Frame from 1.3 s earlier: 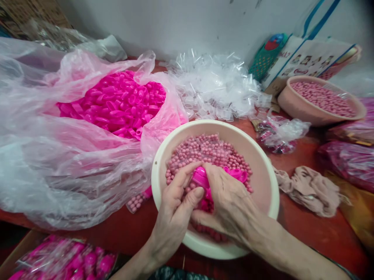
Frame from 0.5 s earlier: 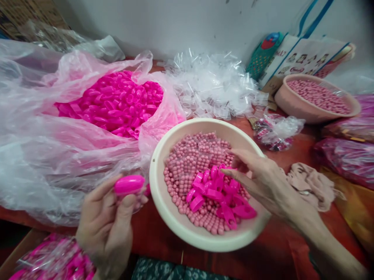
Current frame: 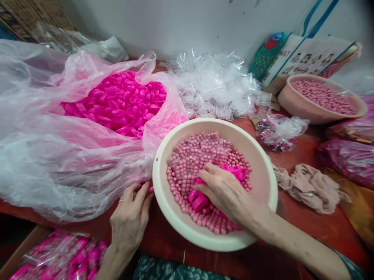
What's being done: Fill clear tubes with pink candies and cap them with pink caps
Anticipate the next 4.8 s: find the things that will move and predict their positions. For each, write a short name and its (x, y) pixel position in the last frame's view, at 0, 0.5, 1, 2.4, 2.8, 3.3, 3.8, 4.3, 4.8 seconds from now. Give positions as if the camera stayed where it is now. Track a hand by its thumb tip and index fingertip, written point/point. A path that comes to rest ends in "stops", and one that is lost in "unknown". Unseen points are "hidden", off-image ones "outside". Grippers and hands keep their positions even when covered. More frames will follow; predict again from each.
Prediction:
clear tube of pink candies: hidden (189, 180) (184, 176) (197, 189) (198, 187) (197, 188) (196, 182) (194, 180) (194, 184)
pink oval cap: hidden hidden (209, 180) (203, 178) (203, 174) (203, 176) (200, 170) (199, 168) (198, 173)
left hand: (149, 195)/(150, 183) (156, 199)/(158, 184) (191, 180)/(190, 164) (208, 190)/(210, 171) (205, 185)/(207, 167) (210, 187)/(208, 177) (205, 179)/(205, 172) (210, 183)/(206, 170) (210, 185)/(208, 185)
right hand: (202, 188)/(199, 188) (194, 178)/(196, 187) (214, 208)/(212, 201) (216, 182)/(202, 172) (216, 180)/(203, 168) (216, 181)/(206, 172) (214, 181)/(200, 167) (215, 178)/(197, 163) (216, 181)/(202, 170)

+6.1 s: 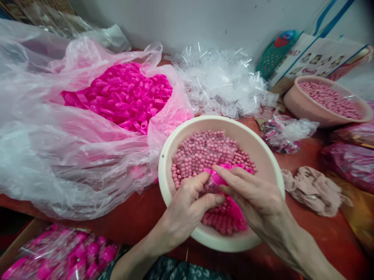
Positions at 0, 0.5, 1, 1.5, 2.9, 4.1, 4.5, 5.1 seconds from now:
clear tube of pink candies: (210, 187) (211, 194) (211, 191) (206, 187) (140, 200) hidden hidden (144, 196)
pink oval cap: (217, 178) (215, 186) (220, 181) (212, 179) (135, 188) hidden hidden (156, 186)
pink oval cap: hidden hidden hidden hidden hidden (202, 174) (206, 178) (222, 170)
left hand: (226, 195)/(221, 196) (224, 199)/(225, 202) (228, 193)/(223, 195) (226, 190)/(220, 193) (140, 192)/(132, 177) (188, 170)/(190, 173) (195, 179)/(198, 184) (208, 174)/(200, 149)
right hand: (229, 190)/(216, 169) (239, 201)/(214, 181) (243, 177)/(244, 164) (205, 208)/(204, 171) (237, 171)/(239, 172) (226, 184)/(214, 170) (221, 181)/(216, 175) (222, 174)/(220, 161)

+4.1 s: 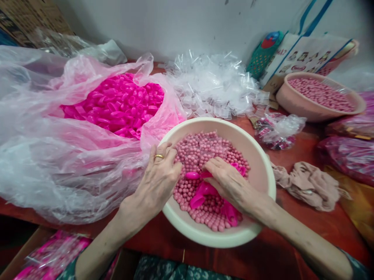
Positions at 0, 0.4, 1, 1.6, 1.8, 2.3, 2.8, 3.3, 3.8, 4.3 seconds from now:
clear tube of pink candies: hidden (187, 169) (182, 170) (186, 175) (185, 177) (187, 175) (187, 176) (188, 176) (189, 179) (188, 179)
pink oval cap: (193, 175) (198, 179) (206, 169) (196, 161) (192, 166) (195, 167) (195, 168) (197, 170) (197, 171) (197, 168)
left hand: (179, 171)/(181, 175) (185, 180)/(189, 185) (194, 173)/(186, 151) (197, 182)/(197, 170) (197, 177)/(200, 171) (201, 179)/(199, 178) (203, 183)/(201, 181) (202, 181)/(201, 180) (202, 185)/(199, 188) (205, 188)/(203, 183)
right hand: (217, 184)/(204, 170) (212, 181)/(207, 176) (206, 173)/(205, 161) (197, 166)/(191, 156) (196, 170)/(187, 163) (204, 172)/(193, 163) (203, 171)/(190, 166) (204, 173)/(190, 168) (207, 177)/(189, 171) (203, 174)/(190, 166)

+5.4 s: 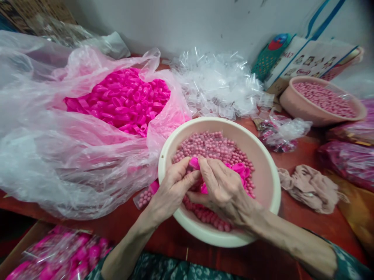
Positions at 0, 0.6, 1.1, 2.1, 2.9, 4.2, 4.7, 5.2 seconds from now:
clear tube of pink candies: (192, 174) (194, 179) (196, 179) (185, 180) (188, 183) (109, 193) stops
pink oval cap: (195, 163) (197, 166) (205, 166) (187, 164) (190, 164) (122, 184) (128, 183) (122, 184)
left hand: (202, 172)/(201, 176) (203, 175)/(199, 184) (207, 173)/(207, 175) (194, 167)/(192, 160) (197, 170)/(198, 160) (122, 188)/(120, 173) (137, 190)/(142, 179) (192, 157)/(193, 159)
right hand: (189, 185)/(196, 160) (186, 188)/(199, 176) (218, 173)/(218, 154) unknown

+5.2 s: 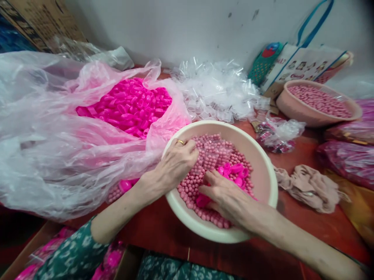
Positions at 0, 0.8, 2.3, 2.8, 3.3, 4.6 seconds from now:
clear tube of pink candies: hidden (188, 157) (204, 167) (200, 161) (196, 162) (200, 168)
pink oval cap: hidden (201, 159) hidden (220, 153) (212, 156) (210, 164)
left hand: (191, 158)/(193, 160) (188, 151)/(191, 153) (210, 180)/(209, 173) (208, 170)/(207, 163) (208, 171)/(207, 167) (209, 175)/(213, 172)

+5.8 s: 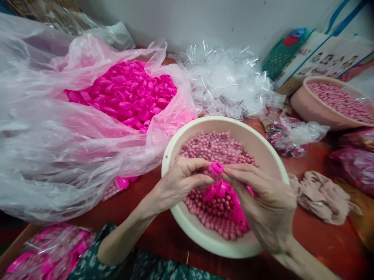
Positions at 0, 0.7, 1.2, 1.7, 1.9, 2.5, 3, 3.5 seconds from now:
pink oval cap: (216, 169) (211, 162) (211, 157) (211, 160) (213, 164) (216, 165) (217, 167) (214, 165)
left hand: (217, 180)/(220, 179) (211, 166)/(210, 170) (209, 159)/(209, 167) (211, 162)/(211, 169) (215, 169)/(214, 175) (215, 169)/(214, 175) (216, 174)/(214, 180) (214, 169)/(209, 176)
right hand: (228, 176)/(221, 173) (225, 176)/(213, 165) (215, 173)/(216, 152) (222, 165)/(210, 154) (223, 167)/(212, 164) (228, 172)/(215, 155) (229, 173)/(214, 159) (222, 174)/(209, 174)

